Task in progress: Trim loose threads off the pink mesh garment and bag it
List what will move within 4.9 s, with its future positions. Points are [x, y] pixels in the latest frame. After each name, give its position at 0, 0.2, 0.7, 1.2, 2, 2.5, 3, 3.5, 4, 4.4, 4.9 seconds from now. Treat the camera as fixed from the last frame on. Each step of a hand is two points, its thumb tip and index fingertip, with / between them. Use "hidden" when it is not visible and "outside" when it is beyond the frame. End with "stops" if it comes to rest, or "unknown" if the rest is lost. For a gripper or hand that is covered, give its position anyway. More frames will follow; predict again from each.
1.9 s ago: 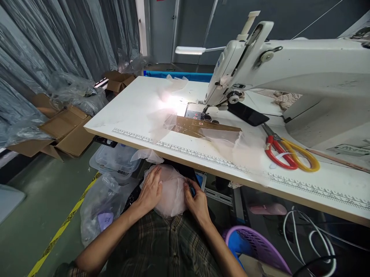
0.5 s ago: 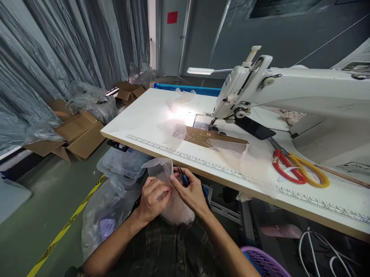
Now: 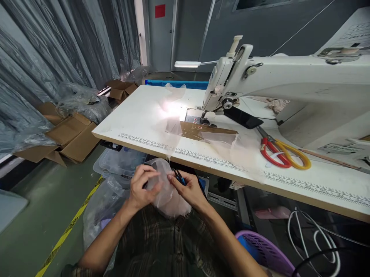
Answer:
blue-handled thread snips: [180, 178] [179, 193] [170, 181] [166, 182] [185, 187] [185, 184] [181, 188] [188, 194] [189, 200] [194, 204] [199, 190]
pink mesh piece: [161, 183] [166, 201] [162, 200] [160, 196] [160, 200] [157, 200] [159, 204] [163, 202] [166, 212] [170, 214] [172, 195]
left hand: [162, 181]/[161, 174] [163, 178]/[168, 172] [164, 182]/[166, 183] [162, 181]/[163, 184] [151, 178]/[148, 183] [157, 180]/[150, 172] [165, 191]/[167, 184] [159, 190]/[160, 172] [159, 200]/[162, 198] [161, 201]/[165, 199] [174, 203]/[178, 184]
right hand: [168, 175]/[167, 181] [166, 192]/[166, 200] [173, 174]/[168, 186] [168, 178]/[166, 190] [176, 184]/[174, 194] [179, 183]/[173, 192] [171, 186]/[170, 193] [177, 192]/[177, 200] [176, 198]/[182, 209] [181, 205]/[183, 210] [191, 188]/[192, 185]

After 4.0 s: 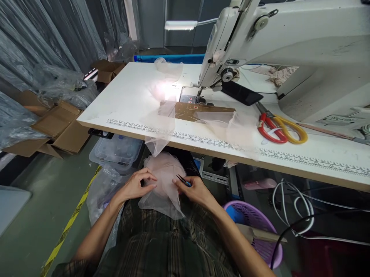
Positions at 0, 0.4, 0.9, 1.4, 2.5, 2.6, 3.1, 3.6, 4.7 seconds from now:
blue-handled thread snips: [184, 182] [188, 185] [194, 171] [181, 156] [168, 195] [169, 197] [164, 169] [159, 167] [164, 173]
pink mesh piece: [162, 194] [165, 196] [168, 178] hidden hidden hidden hidden hidden hidden
pink mesh piece: [160, 132] [160, 132] [160, 132] [160, 132] [151, 186] [153, 188] [159, 187] [151, 185] [148, 181]
left hand: [155, 184]/[158, 182] [157, 185]/[161, 183] [170, 185]/[173, 167] [151, 136]/[149, 142] [142, 168]/[147, 165] [151, 168]/[160, 165] [155, 169]/[158, 168] [153, 168]/[157, 170] [145, 163]/[146, 167]
right hand: [172, 181]/[178, 190] [176, 187]/[178, 191] [186, 170]/[188, 167] [170, 150]/[165, 153] [157, 194]/[150, 192] [159, 196]/[152, 194] [167, 167]/[162, 176] [158, 162]/[158, 172] [154, 178]/[158, 178]

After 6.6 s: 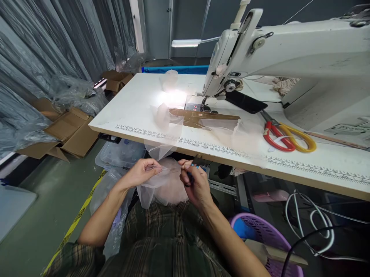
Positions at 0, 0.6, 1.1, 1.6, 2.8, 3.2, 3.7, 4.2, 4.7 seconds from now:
blue-handled thread snips: [194, 165] [217, 167] [225, 176] [183, 178] [192, 174] [183, 177] [196, 176] [174, 191] [184, 186]
pink mesh piece: [150, 185] [152, 185] [153, 184] [158, 186] [158, 186] [159, 186] [157, 186] [159, 194] [159, 194]
left hand: [164, 169]/[161, 173] [161, 172]/[158, 176] [159, 172]/[155, 176] [167, 176]/[164, 180] [167, 177]/[164, 181] [166, 174]/[163, 180] [165, 177]/[164, 177] [167, 190]/[164, 193] [167, 185]/[164, 187]
right hand: [185, 165]/[185, 169] [203, 163]/[203, 167] [222, 178]/[220, 176] [167, 184]/[169, 176] [183, 172]/[183, 176] [172, 177]/[171, 176] [188, 172]/[186, 169] [161, 194]/[159, 188] [171, 185]/[172, 190]

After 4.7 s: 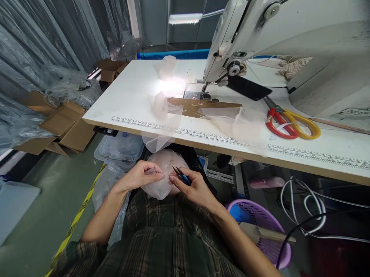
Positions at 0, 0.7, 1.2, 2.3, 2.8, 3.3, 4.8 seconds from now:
blue-handled thread snips: [183, 177] [170, 174] [169, 174] [188, 193] [271, 189] hidden [185, 159]
pink mesh piece: [157, 185] [156, 183] [156, 184] [160, 188] [225, 198] [234, 186] [167, 171]
left hand: [165, 177]/[163, 178] [164, 174]/[163, 175] [165, 174]/[163, 177] [151, 190]/[157, 177] [164, 177]/[162, 177] [196, 188]/[196, 182] [183, 185]/[184, 160]
right hand: [169, 177]/[170, 181] [172, 171]/[170, 183] [170, 172]/[173, 183] [177, 196]/[172, 190] [252, 193]/[241, 199] unknown

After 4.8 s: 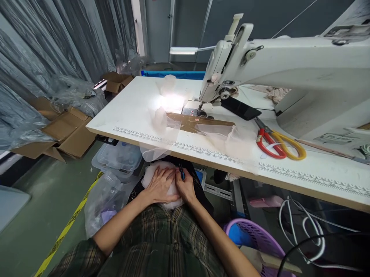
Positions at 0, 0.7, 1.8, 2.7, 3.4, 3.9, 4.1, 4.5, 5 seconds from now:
blue-handled thread snips: [182, 172] [187, 171] [168, 204] [186, 191] [165, 178] [159, 176] [161, 176] [163, 176] [190, 189]
pink mesh piece: [158, 142] [159, 144] [155, 189] [159, 188] [161, 191] [160, 192] [159, 192] [159, 195] [164, 193]
left hand: [179, 199]/[180, 173] [150, 153]/[147, 155] [141, 172]/[145, 167] [156, 177]/[156, 177] [157, 179]/[161, 179] [153, 177]/[158, 181] [153, 177]/[157, 180] [156, 182]/[158, 187] [165, 176]/[165, 172]
right hand: [177, 170]/[175, 171] [180, 168]/[177, 169] [158, 206]/[164, 208] [179, 189]/[170, 195] [167, 173]/[167, 188] [158, 171]/[160, 183] [160, 173]/[160, 183] [161, 179]/[159, 185] [180, 186]/[181, 191]

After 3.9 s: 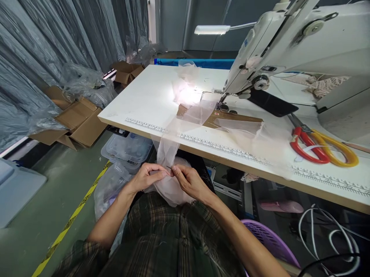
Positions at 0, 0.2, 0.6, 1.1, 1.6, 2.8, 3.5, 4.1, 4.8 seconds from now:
blue-handled thread snips: [173, 172] [174, 172] [176, 172] [204, 188] [209, 181] [193, 221] [179, 178] [180, 181] [198, 187]
pink mesh piece: [172, 188] [170, 187] [170, 190] [174, 188] [176, 180] hidden hidden hidden hidden
pink mesh piece: [170, 142] [170, 142] [170, 142] [170, 142] [170, 142] [173, 211] [170, 206] [167, 200] [174, 193]
left hand: [167, 172]/[170, 176] [166, 172]/[170, 176] [169, 177]/[171, 182] [177, 172]/[177, 168] [188, 194]/[191, 176] [178, 183]/[183, 184] [173, 177]/[176, 180] [174, 178]/[176, 182] [180, 173]/[179, 168]
right hand: [172, 167]/[172, 179] [174, 169]/[172, 179] [175, 175]/[172, 181] [194, 184]/[193, 189] [199, 175]/[198, 174] [182, 220]/[190, 225] [181, 174]/[176, 183] [184, 177]/[177, 187] [187, 183]/[186, 188]

